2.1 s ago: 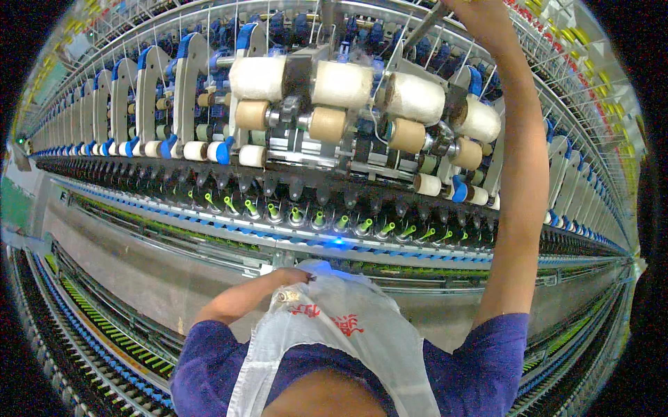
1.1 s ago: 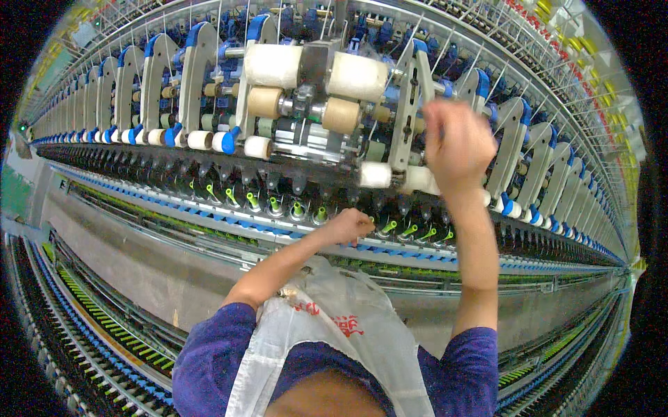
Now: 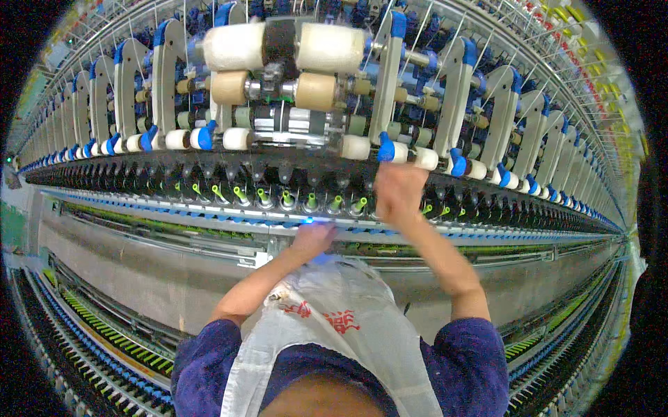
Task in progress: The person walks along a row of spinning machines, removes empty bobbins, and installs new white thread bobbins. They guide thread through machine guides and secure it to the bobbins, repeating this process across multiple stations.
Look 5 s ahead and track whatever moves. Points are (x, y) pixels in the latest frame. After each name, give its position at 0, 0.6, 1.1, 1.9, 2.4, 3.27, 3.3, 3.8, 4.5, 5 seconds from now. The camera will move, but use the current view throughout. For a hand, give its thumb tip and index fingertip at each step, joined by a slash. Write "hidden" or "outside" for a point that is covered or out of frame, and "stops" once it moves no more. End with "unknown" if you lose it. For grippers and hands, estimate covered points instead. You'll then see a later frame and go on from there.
white yarn bobbin on green tube: (361, 205) (361, 205) (361, 205) (355, 214) (331, 198) (302, 189) (299, 189) (289, 205) (325, 244) (317, 232)
left hand: (333, 232)/(332, 229) (348, 259)/(346, 255) (353, 250)/(350, 242) (325, 175)/(333, 164) (345, 233)/(307, 172) (316, 202)/(307, 173) (311, 201)/(301, 171) (311, 225)/(268, 165) (342, 254)/(337, 217) (302, 207)/(321, 197)
right hand: (376, 186)/(371, 178) (332, 238)/(334, 237) (320, 244)/(320, 242) (381, 250)/(386, 227) (359, 197)/(349, 190) (346, 213)/(347, 190) (338, 224)/(341, 193) (340, 218)/(330, 201) (362, 187)/(359, 195) (323, 226)/(315, 226)

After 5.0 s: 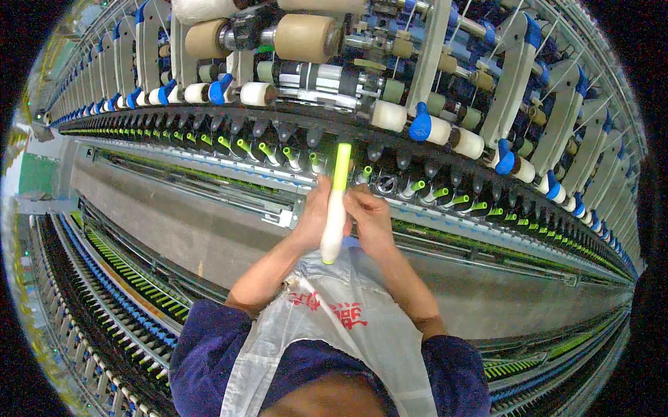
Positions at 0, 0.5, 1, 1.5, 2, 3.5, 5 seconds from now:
white yarn bobbin on green tube: (336, 204) (336, 230) (264, 214) (331, 193) (392, 189) (390, 181) (390, 181)
white yarn bobbin on green tube: (364, 175) (364, 175) (364, 175) (364, 175) (364, 175) (364, 175) (352, 182)
left hand: (322, 174)/(348, 166) (332, 246)/(341, 222) (253, 190)/(260, 193) (322, 198)/(316, 182) (391, 194)/(390, 179) (397, 229)/(394, 226) (312, 125)/(333, 122)
right hand: (344, 198)/(336, 196) (432, 176)/(429, 176) (372, 200)/(379, 192) (387, 187)/(394, 180) (414, 173)/(404, 185) (383, 216)/(382, 222) (376, 234)/(402, 199)

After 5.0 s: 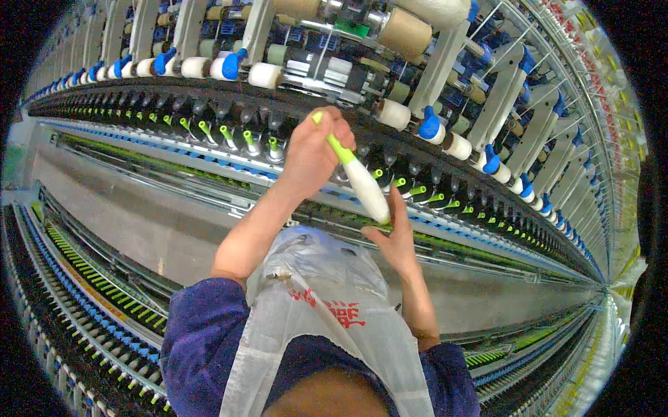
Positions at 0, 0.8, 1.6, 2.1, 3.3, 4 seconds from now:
white yarn bobbin on green tube: (355, 172) (331, 177) (232, 190) (220, 206) (318, 199) (220, 196)
left hand: (323, 113)/(342, 113) (338, 214)/(325, 139) (230, 191)/(245, 173) (222, 186)/(229, 187) (334, 194)/(331, 191) (236, 181)/(234, 173)
right hand: (365, 225)/(389, 192) (343, 164)/(341, 172) (430, 190)/(425, 189) (346, 185)/(348, 177) (342, 184)/(336, 191) (347, 194)/(348, 182)

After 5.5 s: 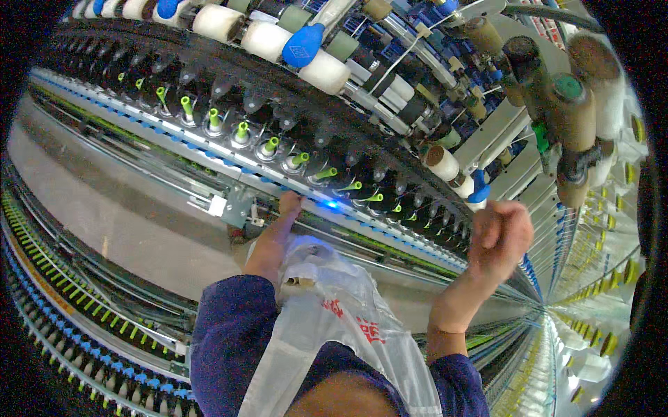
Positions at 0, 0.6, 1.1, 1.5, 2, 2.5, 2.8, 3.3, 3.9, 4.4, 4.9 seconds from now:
full white roving bobbin: hidden hidden hidden hidden hidden hidden hidden hidden hidden (616, 215) (619, 152)
roller arm with blue handle: (579, 141) (579, 141) (579, 141) (579, 141) (525, 52) (480, 61) stops
left hand: (301, 200)/(294, 200) (361, 223)/(361, 217) (390, 229)/(387, 225) (423, 238)/(432, 206) (391, 180)/(393, 160) (389, 255)/(395, 246) (475, 142)/(477, 111) outside unknown
right hand: (522, 215)/(499, 208) (397, 202)/(399, 192) (472, 163)/(479, 161) unknown

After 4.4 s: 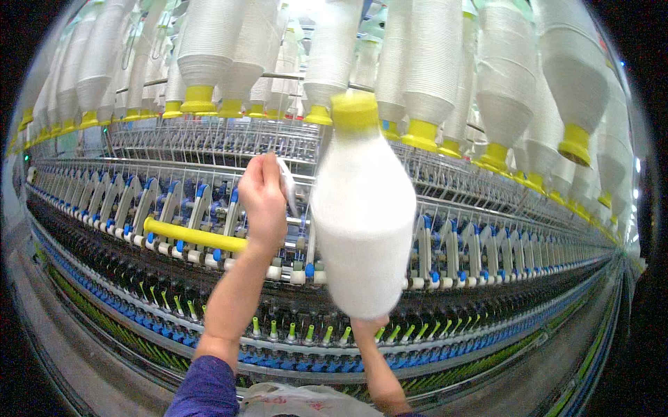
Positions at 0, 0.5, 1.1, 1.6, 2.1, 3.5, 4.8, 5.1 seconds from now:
full white roving bobbin: (362, 214) (355, 199) (375, 84) (377, 71) (377, 71) hidden hidden hidden
left hand: (288, 156)/(292, 169) (416, 318)/(415, 318) (369, 212)/(368, 219) (370, 79)/(373, 81) (344, 205)/(341, 202) (328, 279)/(325, 289) (281, 375)/(281, 375) (281, 375)/(278, 373)
right hand: (349, 303)/(377, 289) (351, 277)/(357, 262) (363, 126)/(370, 121) (346, 158)/(349, 156) (332, 165)/(343, 171) (325, 225)/(330, 231) (334, 238)/(335, 241) (333, 239)/(334, 241)

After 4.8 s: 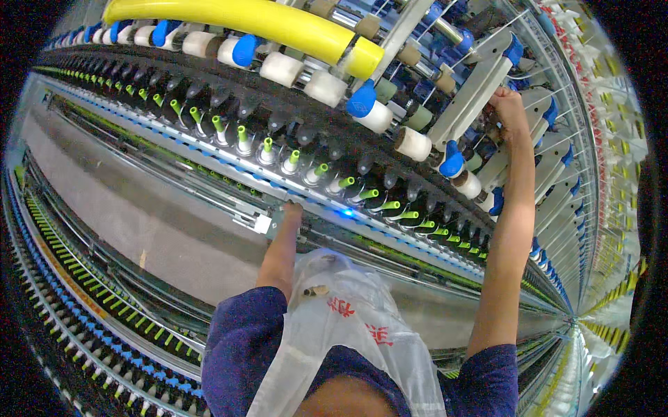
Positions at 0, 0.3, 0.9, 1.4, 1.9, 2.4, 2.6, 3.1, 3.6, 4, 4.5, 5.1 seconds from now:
white yarn bobbin on green tube: (341, 185) (341, 185) (341, 185) (343, 181) (347, 222) (321, 234) (316, 211) (350, 180) (364, 202) (236, 214) (207, 199) (289, 193)
left hand: (301, 201)/(300, 198) (301, 201)/(298, 194) (325, 213)/(322, 206) (352, 180)/(348, 170) (373, 204)/(372, 191) (334, 186)/(340, 178) (282, 147)/(298, 135) (357, 251)/(331, 130) (362, 242)/(359, 176) (241, 227)/(261, 204) (208, 175)/(211, 180) (276, 196)/(281, 180)
right hand: (481, 93)/(478, 95) (480, 93)/(479, 97) (480, 94)/(477, 96) (468, 88)/(470, 95) (579, 42)/(582, 41) unknown

